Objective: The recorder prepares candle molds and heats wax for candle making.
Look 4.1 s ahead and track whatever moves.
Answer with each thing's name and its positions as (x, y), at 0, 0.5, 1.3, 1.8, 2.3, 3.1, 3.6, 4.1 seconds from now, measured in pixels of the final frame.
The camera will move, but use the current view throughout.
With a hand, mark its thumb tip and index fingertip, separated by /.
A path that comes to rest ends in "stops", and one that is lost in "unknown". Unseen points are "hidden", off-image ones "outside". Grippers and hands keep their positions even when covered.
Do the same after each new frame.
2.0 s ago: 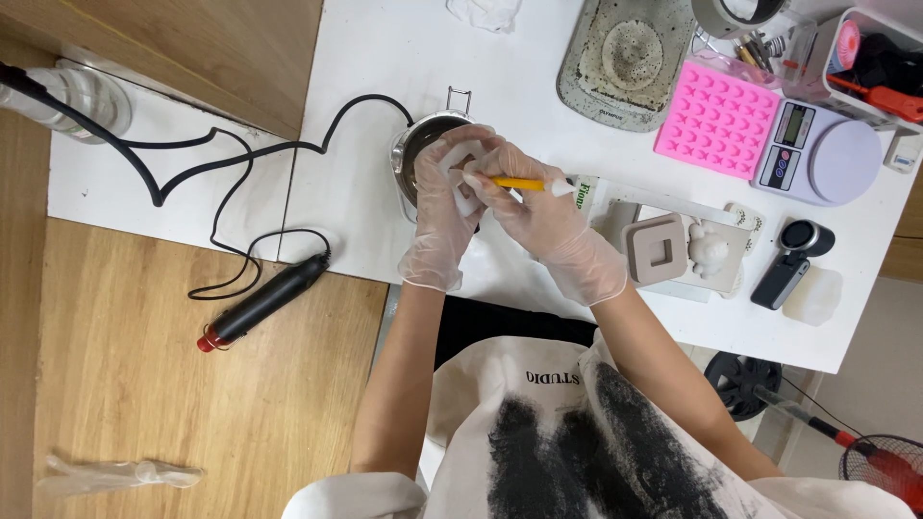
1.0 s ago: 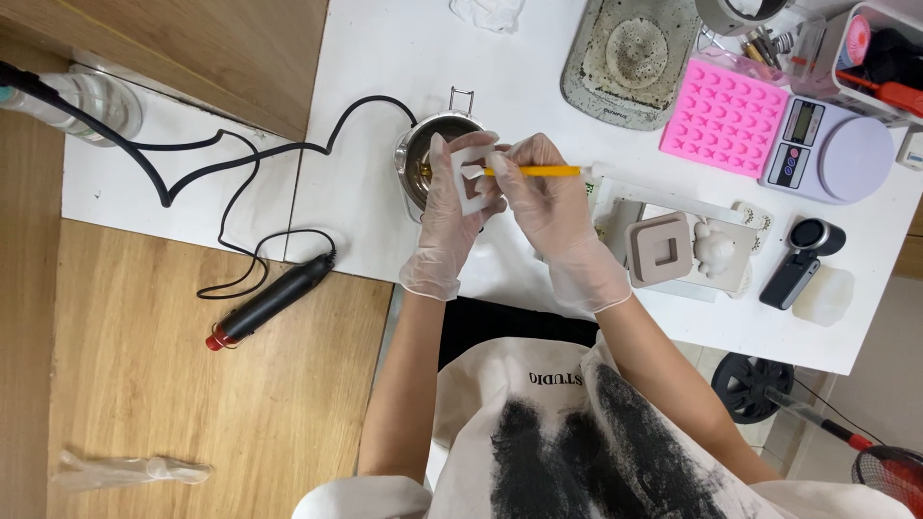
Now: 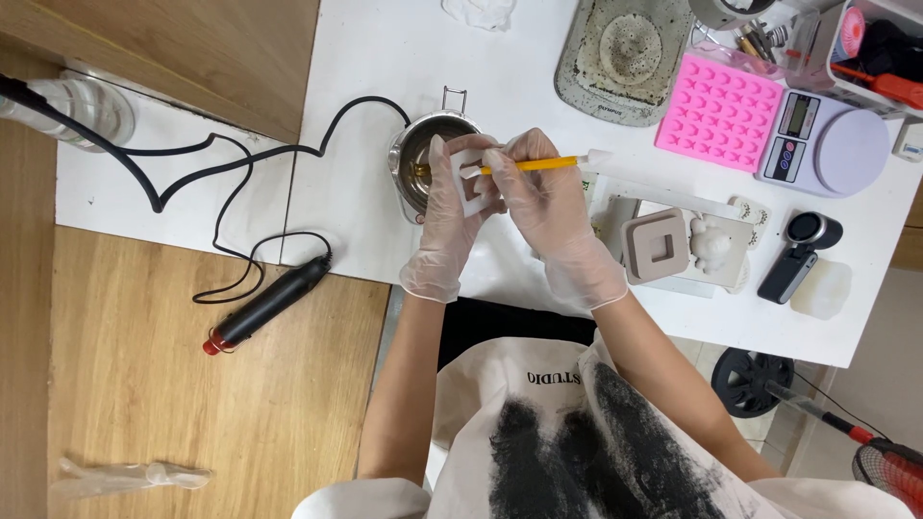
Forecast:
yellow carving tool: (537, 164) (533, 168) (537, 174) (540, 170) (536, 175) (530, 179) (525, 186) (527, 189)
right hand: (495, 158)/(508, 170) (492, 164)/(504, 173) (494, 169)/(505, 177) (494, 163)/(508, 175) (493, 164)/(504, 178) (489, 167)/(498, 179) (487, 174)/(500, 187) (486, 179)/(501, 190)

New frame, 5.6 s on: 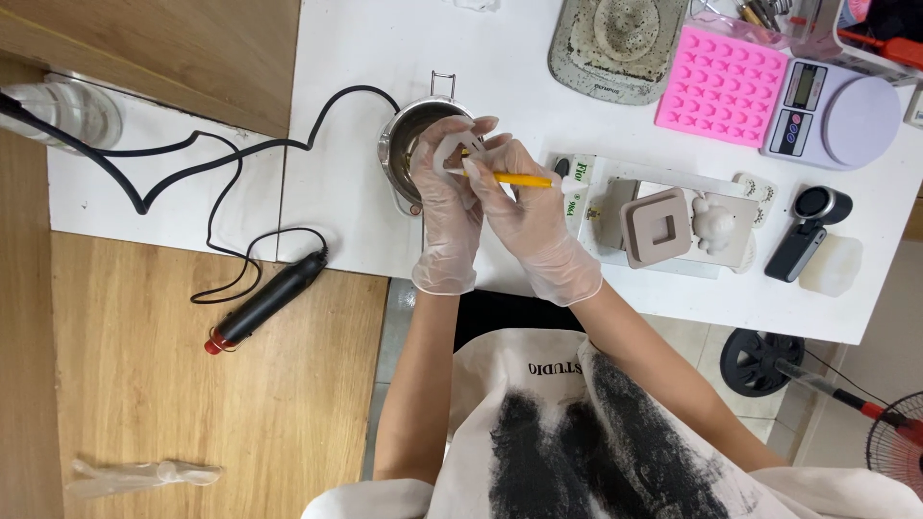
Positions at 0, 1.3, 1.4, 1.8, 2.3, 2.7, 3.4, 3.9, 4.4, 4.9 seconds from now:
yellow carving tool: (515, 179) (512, 173) (506, 180) (511, 165) (514, 177) (517, 159) (514, 164) (511, 168) (527, 153) (518, 155)
left hand: (425, 135)/(464, 124) (419, 137)/(466, 123) (413, 140)/(460, 123) (420, 135)/(465, 120) (425, 132)/(462, 117) (432, 130)/(468, 118) (418, 143)/(464, 123) (415, 135)/(462, 124) (407, 124)/(458, 115) (418, 112)/(459, 110)
right hand: (471, 169)/(478, 170) (470, 162)/(478, 168) (465, 167)/(474, 170) (469, 157)/(477, 158) (471, 161)/(480, 160) (476, 147)/(484, 156) (462, 153)/(479, 162) (463, 162)/(474, 167) (486, 147)/(500, 153) (478, 158)/(476, 141)

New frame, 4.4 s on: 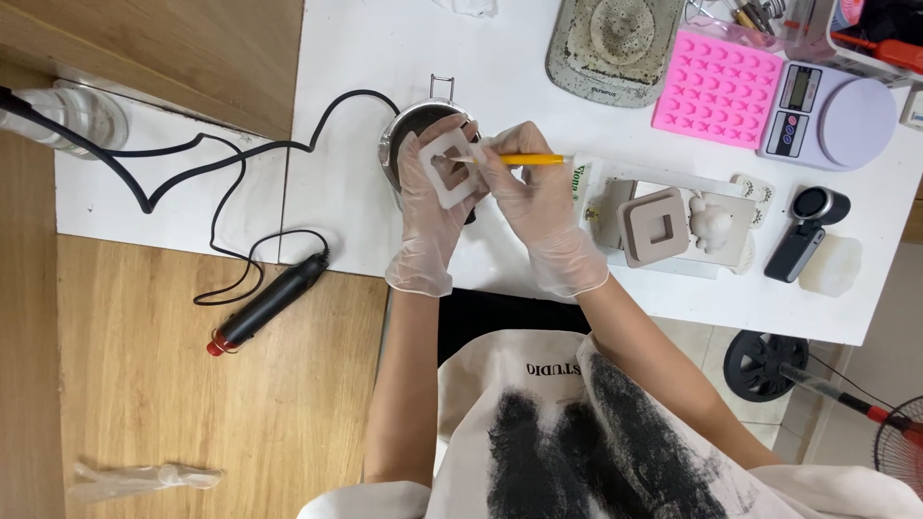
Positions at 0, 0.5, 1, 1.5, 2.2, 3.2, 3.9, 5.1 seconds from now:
white square wax frame: (451, 167) (447, 164) (444, 166) (441, 164) (431, 166) (413, 156) (428, 153) (439, 159)
yellow carving tool: (521, 159) (512, 161) (506, 161) (508, 157) (512, 133) (523, 134) (632, 244) (548, 119)
white wax bear figure: (710, 222) (710, 222) (710, 222) (710, 222) (710, 222) (710, 222) (710, 222) (487, 134)
left hand: (402, 132)/(453, 122) (413, 120)/(455, 118) (413, 128)/(458, 129) (416, 122)/(459, 129) (385, 117)/(456, 128) (365, 112)/(423, 99) (395, 112)/(435, 103) (394, 121)/(452, 108)
right hand: (480, 153)/(495, 159) (472, 165)/(469, 148) (470, 166)/(468, 152) (468, 164)/(462, 153) (472, 138)/(473, 141) (484, 135)/(478, 139) (594, 211)/(602, 207) (508, 123)/(542, 108)

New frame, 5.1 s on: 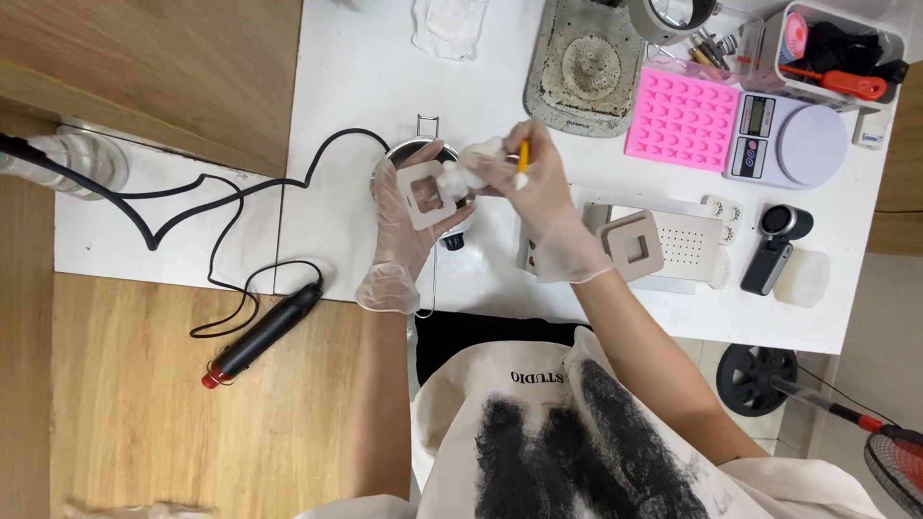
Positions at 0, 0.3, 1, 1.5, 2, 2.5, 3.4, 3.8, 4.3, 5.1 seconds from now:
yellow carving tool: (522, 156) (490, 171) (487, 190) (487, 192) (489, 195) (504, 194) (507, 192) (505, 193) (504, 193) (748, 229)
white wax bear figure: (469, 170) (452, 177) (453, 189) (454, 195) (455, 197) (468, 199) (472, 193) (472, 194) (469, 194) (706, 217)
left hand: (382, 162)/(437, 149) (382, 163)/(430, 148) (448, 189)/(423, 152) (396, 168)/(433, 154) (397, 173)/(433, 153) (376, 172)/(431, 145) (418, 171)/(442, 142) (412, 170)/(442, 144) (421, 165)/(443, 146) (371, 170)/(416, 146)
right hand: (486, 161)/(516, 146) (447, 180)/(486, 160) (452, 197)/(484, 178) (453, 200)/(479, 187) (457, 207)/(483, 191) (469, 194)/(496, 191) (474, 187)/(499, 187) (471, 190)/(498, 187) (467, 190)/(498, 188) (719, 220)/(740, 218)

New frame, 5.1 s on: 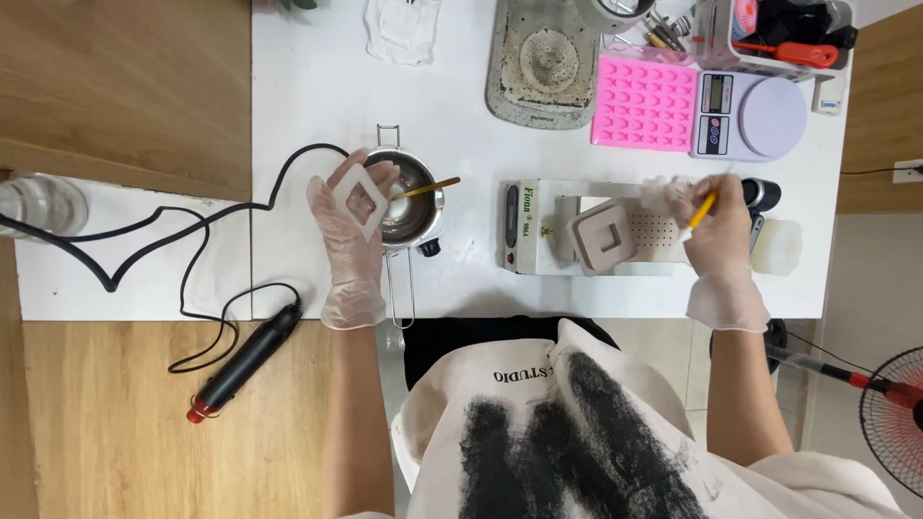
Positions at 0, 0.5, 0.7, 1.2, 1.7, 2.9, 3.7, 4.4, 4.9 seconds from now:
white square wax frame: (361, 202) (370, 197) (368, 195) (372, 203) (343, 202) (320, 216) (329, 214) (317, 208) (321, 213)
yellow carving tool: (705, 206) (703, 234) (573, 305) (476, 280) (521, 268) (474, 258) (473, 263) (509, 259) (419, 209)
white wax bear figure: (666, 198) (662, 222) (645, 218) stops
left hand: (315, 187)/(365, 156) (323, 172)/(373, 155) (325, 170)/(374, 154) (329, 180)/(381, 161) (286, 182)/(345, 154) (260, 196)/(330, 167) (272, 189)/(339, 165) (260, 187)/(330, 160) (256, 190)/(322, 162)
right hand: (678, 200)/(697, 196) (681, 218)/(706, 215) (546, 283)/(549, 279) (461, 282)/(478, 230) (488, 255)/(503, 264) (475, 251)/(475, 241) (473, 254)/(473, 247) (478, 238)/(495, 245) (394, 205)/(415, 201)

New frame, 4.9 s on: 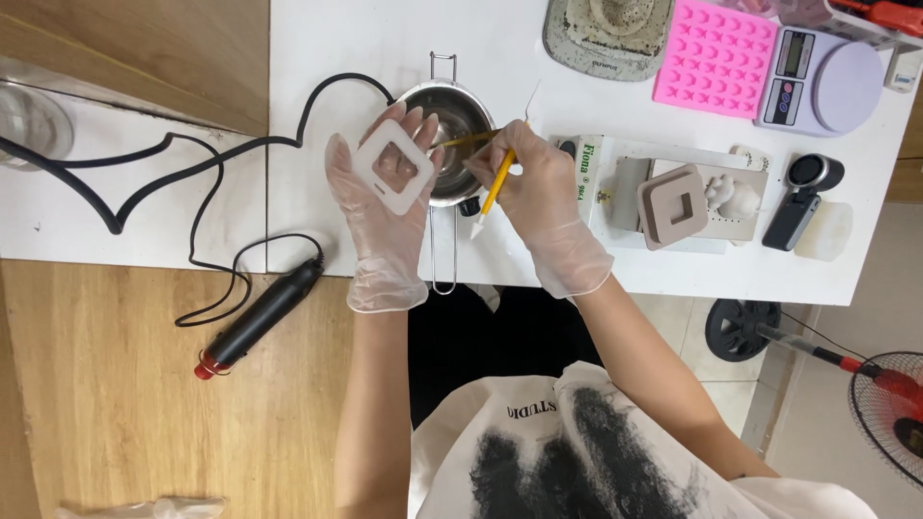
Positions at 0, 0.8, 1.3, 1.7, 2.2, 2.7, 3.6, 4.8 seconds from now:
white square wax frame: (394, 167) (426, 161) (434, 170) (430, 171) (432, 171) (434, 168) (431, 162) (439, 161)
yellow carving tool: (503, 172) (528, 170) (510, 201) (505, 207) (505, 216) (502, 215) (516, 186) (519, 184)
left hand: (329, 134)/(396, 107) (378, 120)/(436, 101) (390, 130)/(445, 120) (381, 133)/(436, 129) (383, 129)/(442, 130) (385, 124)/(441, 129) (388, 115)/(440, 119) (412, 125)/(447, 126)
right hand: (474, 165)/(502, 162) (482, 160)/(487, 161) (463, 193)/(472, 185) (464, 196)/(470, 187) (466, 200)/(480, 198) (467, 199)/(477, 195) (473, 183)/(478, 182) (474, 177)/(482, 182)

